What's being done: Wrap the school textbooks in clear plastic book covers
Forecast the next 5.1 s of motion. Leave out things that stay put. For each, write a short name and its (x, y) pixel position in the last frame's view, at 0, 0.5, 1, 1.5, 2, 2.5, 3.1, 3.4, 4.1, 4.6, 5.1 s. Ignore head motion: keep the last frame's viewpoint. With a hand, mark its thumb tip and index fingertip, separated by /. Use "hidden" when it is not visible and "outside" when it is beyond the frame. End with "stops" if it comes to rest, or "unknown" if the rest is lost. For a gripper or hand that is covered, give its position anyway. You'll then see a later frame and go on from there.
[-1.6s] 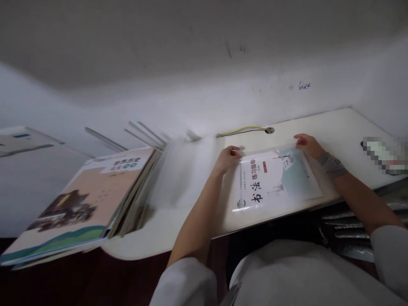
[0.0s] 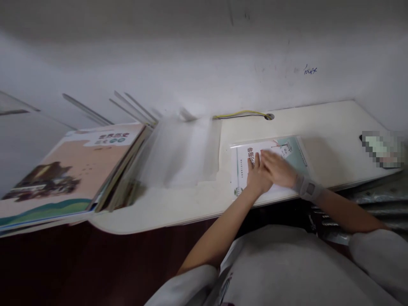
left hand: (274, 170)/(269, 156) (262, 159)/(255, 150) (267, 155)/(263, 144) (240, 152)/(230, 148) (237, 143)/(229, 132) (236, 140)/(236, 135) (233, 141)/(233, 145) (237, 147)/(236, 148) (255, 149)/(250, 142) (244, 143)/(240, 144) (244, 202)/(245, 181)
right hand: (268, 162)/(263, 148) (284, 148)/(285, 147) (269, 154)/(268, 143) (280, 151)/(281, 140) (278, 148)/(277, 138) (280, 136)/(279, 128) (298, 134)/(302, 139) (290, 134)/(300, 139) (287, 147)/(285, 138) (292, 146)/(291, 137) (291, 146)/(290, 137)

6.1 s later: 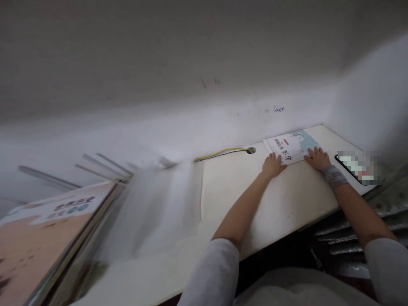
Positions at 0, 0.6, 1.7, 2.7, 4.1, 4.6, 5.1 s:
peach world history workbook: (45, 238) (45, 238) (45, 238) (45, 238) outside outside (126, 244)
clear plastic book cover: (156, 212) (156, 212) (163, 210) (168, 224) (160, 221) stops
left hand: (287, 166)/(280, 156) (280, 177)/(276, 164) (182, 214)/(185, 222) (186, 239)/(179, 226) (68, 255)/(45, 246) (40, 278)/(46, 272) unknown
right hand: (305, 156)/(308, 149) (303, 158)/(307, 149) (272, 187)/(269, 181) (290, 223)/(279, 217) unknown

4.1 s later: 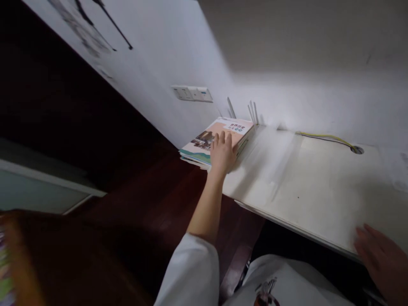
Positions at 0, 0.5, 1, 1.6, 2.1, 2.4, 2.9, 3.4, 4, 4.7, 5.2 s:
peach world history workbook: (215, 140) (215, 140) (254, 159) (305, 184) (299, 185) (299, 184) (307, 181) (312, 186) (322, 189) (325, 189) (319, 187)
left hand: (239, 147)/(233, 137) (229, 150)/(228, 149) unknown

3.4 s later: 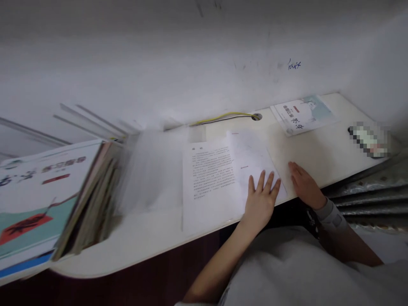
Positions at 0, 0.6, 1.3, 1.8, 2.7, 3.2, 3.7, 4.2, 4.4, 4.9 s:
peach world history workbook: (231, 177) (240, 174) (241, 173) (239, 173) (242, 170) (245, 172) (247, 170) stops
left hand: (273, 195)/(280, 180) (289, 188)/(293, 175) (286, 171)/(284, 169) (278, 149)/(271, 138) (254, 200)/(267, 178) (259, 199)/(276, 185) (263, 196)/(279, 181) (270, 193)/(281, 180) (278, 191)/(286, 180) (280, 191)/(285, 181)
right hand: (292, 177)/(287, 164) (294, 175)/(292, 160) (289, 178)/(286, 168) (288, 180)/(284, 170) (296, 171)/(299, 158) stops

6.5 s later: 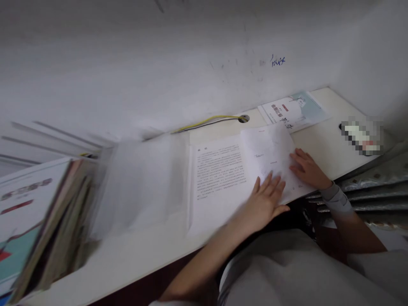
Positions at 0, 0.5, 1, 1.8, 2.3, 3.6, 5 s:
peach world history workbook: (245, 174) (248, 172) (247, 172) (251, 173) (250, 176) (255, 171) (282, 162)
left hand: (285, 203)/(284, 181) (245, 130)/(245, 132) (248, 133)/(244, 131) (252, 134)/(247, 134) (249, 132)/(247, 123) (203, 193)/(201, 182) (256, 184)/(249, 170)
right hand: (291, 166)/(289, 155) (276, 204)/(272, 190) (283, 204)/(275, 201) (290, 202)/(283, 200) (291, 200)/(287, 196) (258, 199)/(257, 186) (306, 157)/(303, 143)

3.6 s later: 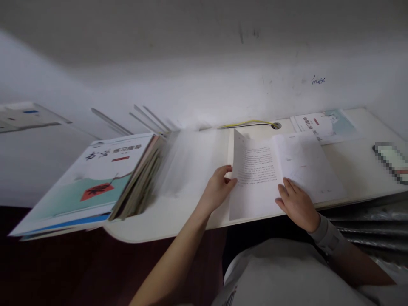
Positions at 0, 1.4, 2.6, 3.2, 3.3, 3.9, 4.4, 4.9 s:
peach world history workbook: (280, 172) (305, 170) (304, 170) (306, 169) (306, 170) (305, 168) (298, 168) (295, 172)
left hand: (236, 178)/(235, 170) (278, 184)/(273, 171) (281, 189)/(281, 181) (285, 194)/(283, 183) (283, 191)/(281, 180) (283, 197)/(282, 185) (254, 200)/(249, 186) (247, 197)/(249, 186)
right hand: (278, 198)/(279, 187) (331, 170)/(329, 157) (337, 170)/(333, 168) (337, 170)/(339, 174) (337, 170)/(340, 173) (287, 203)/(286, 166) (288, 199)/(278, 183) (278, 202)/(271, 189)

